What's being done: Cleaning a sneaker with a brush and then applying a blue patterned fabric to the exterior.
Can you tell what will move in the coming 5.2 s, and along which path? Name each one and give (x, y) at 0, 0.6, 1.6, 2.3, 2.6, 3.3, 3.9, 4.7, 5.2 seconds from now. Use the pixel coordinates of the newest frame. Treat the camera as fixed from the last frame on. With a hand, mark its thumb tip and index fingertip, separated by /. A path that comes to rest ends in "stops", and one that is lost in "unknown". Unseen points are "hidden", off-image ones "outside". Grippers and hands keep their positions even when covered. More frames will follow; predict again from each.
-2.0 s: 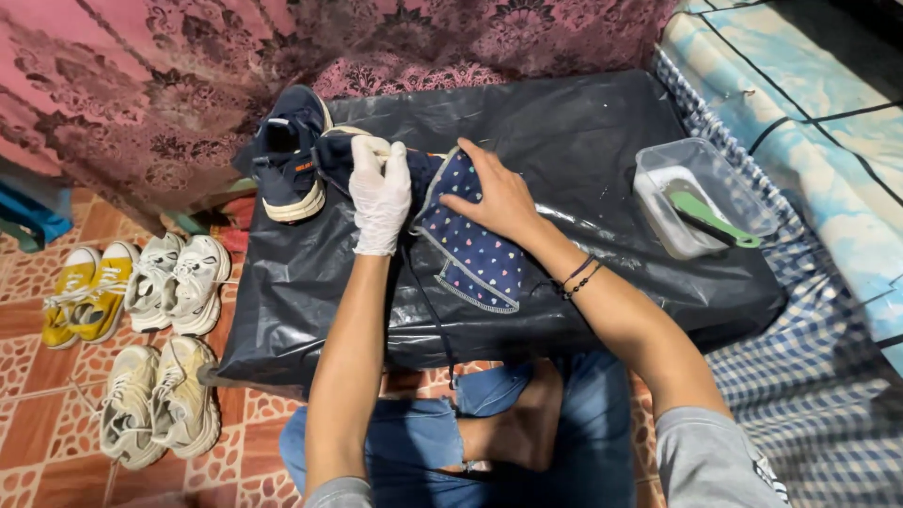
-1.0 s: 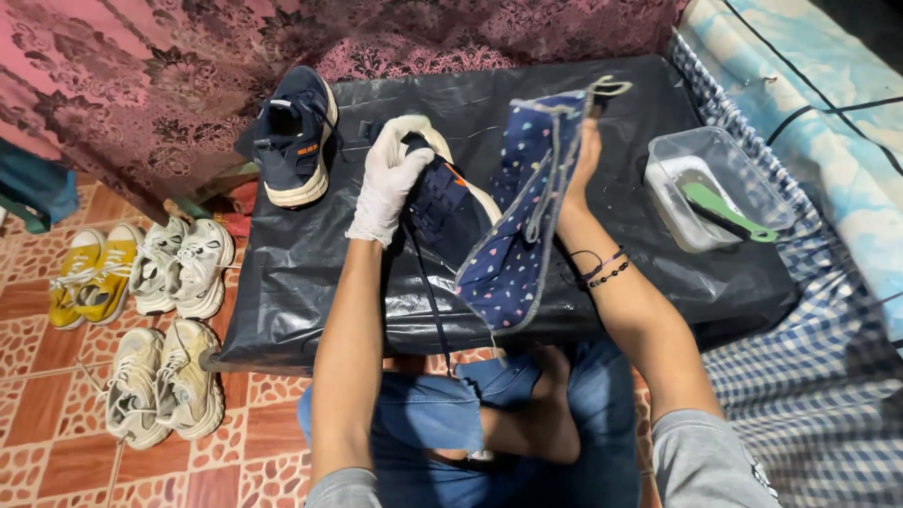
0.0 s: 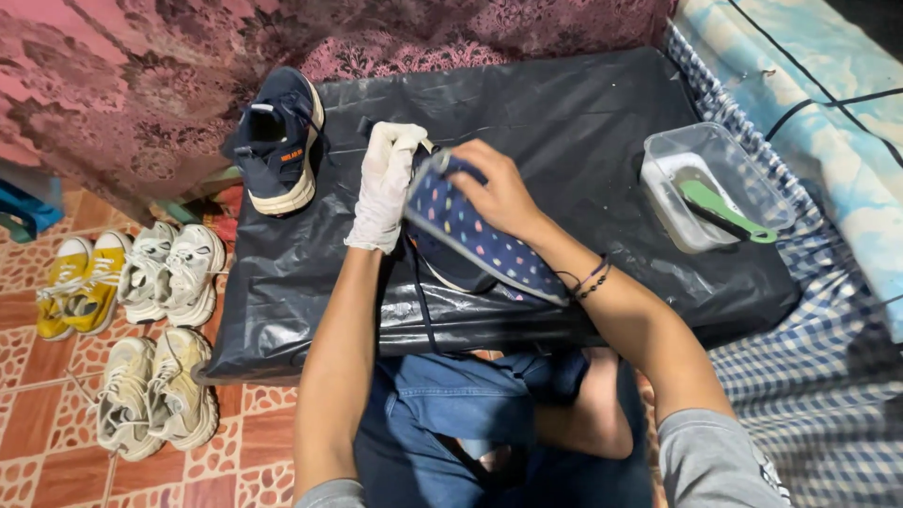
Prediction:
navy sneaker with orange swoosh: (435, 233) (419, 209) (413, 221) (420, 232) (415, 223) (418, 230) (416, 232) (420, 223) (414, 222)
blue heart-patterned cloth: (477, 233) (470, 261) (489, 251) (492, 211) (485, 250) (497, 198) (501, 236) (496, 212) (487, 250)
left hand: (410, 137)/(420, 133) (400, 134)/(417, 127) (390, 146)/(403, 131) (400, 153)/(411, 144) (393, 150)/(404, 144) (386, 148)/(395, 146) (399, 151)/(414, 145) stops
right hand: (449, 172)/(445, 154) (423, 234)/(430, 221) (465, 210)/(464, 188) (479, 154)/(485, 149) (433, 237)/(440, 211) (499, 125)/(506, 133) (469, 204)/(476, 187) (493, 140)/(503, 147) (444, 275)/(445, 215)

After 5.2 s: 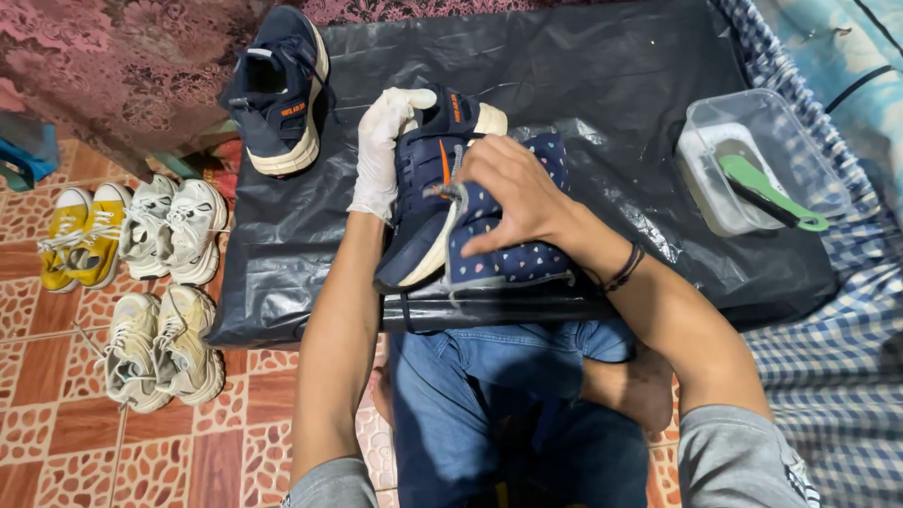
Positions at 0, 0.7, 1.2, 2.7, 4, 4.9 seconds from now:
navy sneaker with orange swoosh: (427, 189) (427, 191) (436, 195) (440, 197) stops
blue heart-patterned cloth: (508, 226) (508, 200) (526, 218) (530, 225) (530, 223) (533, 208)
left hand: (409, 102)/(429, 101) (410, 104)/(435, 109) (418, 99)/(448, 100) (458, 120)/(457, 111) (449, 105)/(456, 102) (463, 128)/(468, 108)
right hand: (460, 251)/(463, 183) (502, 130)/(508, 125) (461, 191)/(447, 169) (469, 208)/(450, 202) (468, 189)/(452, 180) (498, 130)/(487, 111)

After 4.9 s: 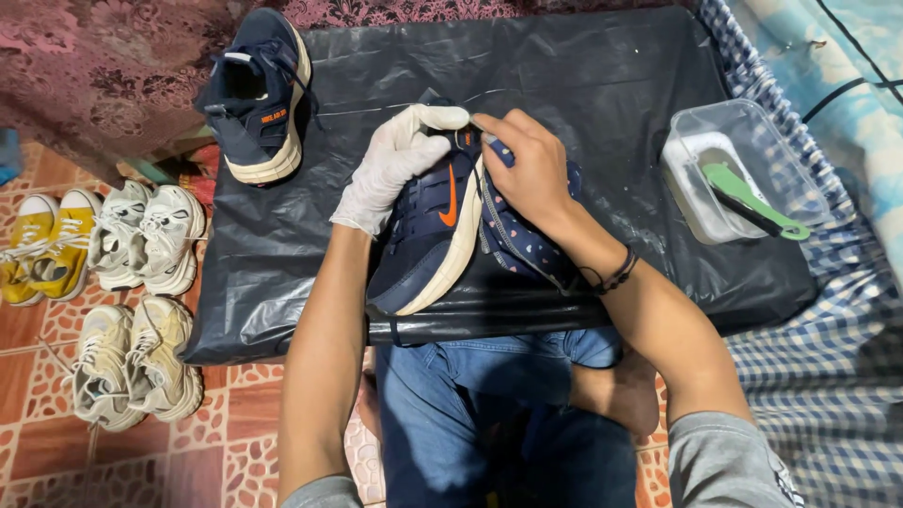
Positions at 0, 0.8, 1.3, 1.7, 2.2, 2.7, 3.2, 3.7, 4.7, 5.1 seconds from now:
navy sneaker with orange swoosh: (430, 216) (427, 225) (433, 231) (436, 230) (434, 228) (433, 230) (442, 224) (448, 230) (418, 190) (419, 201)
blue heart-patterned cloth: (522, 219) (518, 229) (532, 236) (535, 241) (534, 242) (531, 243) (555, 249) (551, 248) (524, 232) (519, 249)
left hand: (450, 139)/(455, 118) (459, 137)/(467, 122) (477, 149)/(486, 129) (480, 148)/(488, 127) (475, 142)/(482, 124) (477, 142)/(485, 125) (475, 138)/(480, 122) (492, 147)/(497, 130) (401, 100)/(400, 83) (411, 112)/(414, 93)
right hand: (485, 140)/(474, 121) (442, 210)/(434, 202) (460, 227)/(456, 215) (467, 217)/(464, 210) (463, 227)/(459, 226) (453, 236)/(454, 231) (486, 217)/(504, 212) (484, 225)/(487, 222) (493, 136)/(492, 136) (453, 186)/(461, 172)

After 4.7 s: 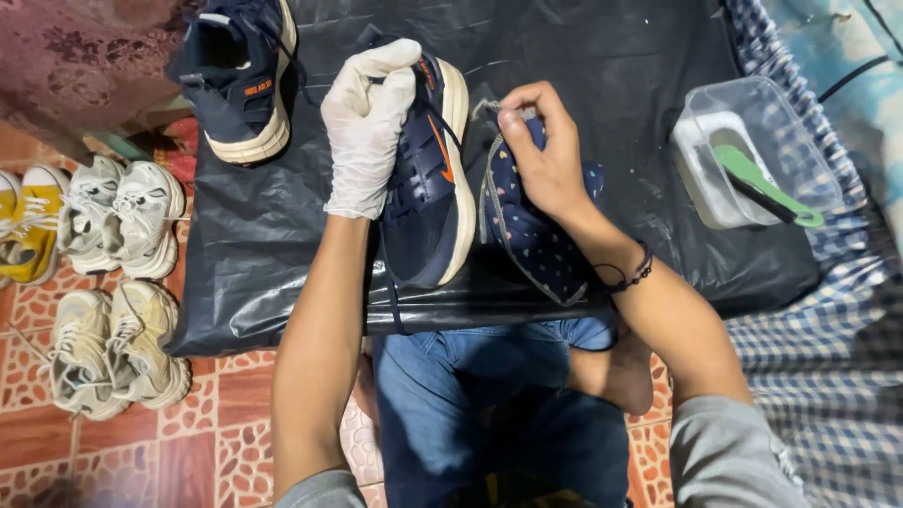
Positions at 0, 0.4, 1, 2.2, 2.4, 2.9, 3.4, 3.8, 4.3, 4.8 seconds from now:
navy sneaker with orange swoosh: (426, 169) (426, 181) (429, 179) (450, 196) (448, 190) (450, 180) (444, 164) (429, 152) (434, 147) (413, 137)
blue heart-patterned cloth: (536, 214) (530, 232) (533, 213) (558, 246) (553, 235) (576, 264) (606, 67) (544, 175) (550, 177) (568, 191)
left hand: (409, 68)/(407, 48) (420, 82)/(422, 60) (440, 91)/(445, 71) (498, 137)/(506, 122) (490, 132)/(509, 124) (463, 108)/(478, 99) (422, 78)/(444, 79) (398, 65)/(415, 67) (405, 71)/(395, 40) (543, 187)/(582, 167)
right hand: (509, 110)/(507, 111) (464, 166)/(472, 150) (424, 271)/(413, 246) (470, 258)/(444, 237) (446, 240)/(422, 227) (509, 295)/(485, 297) outside (630, 169)/(612, 180) (637, 135)/(622, 128) (636, 179)/(642, 160)

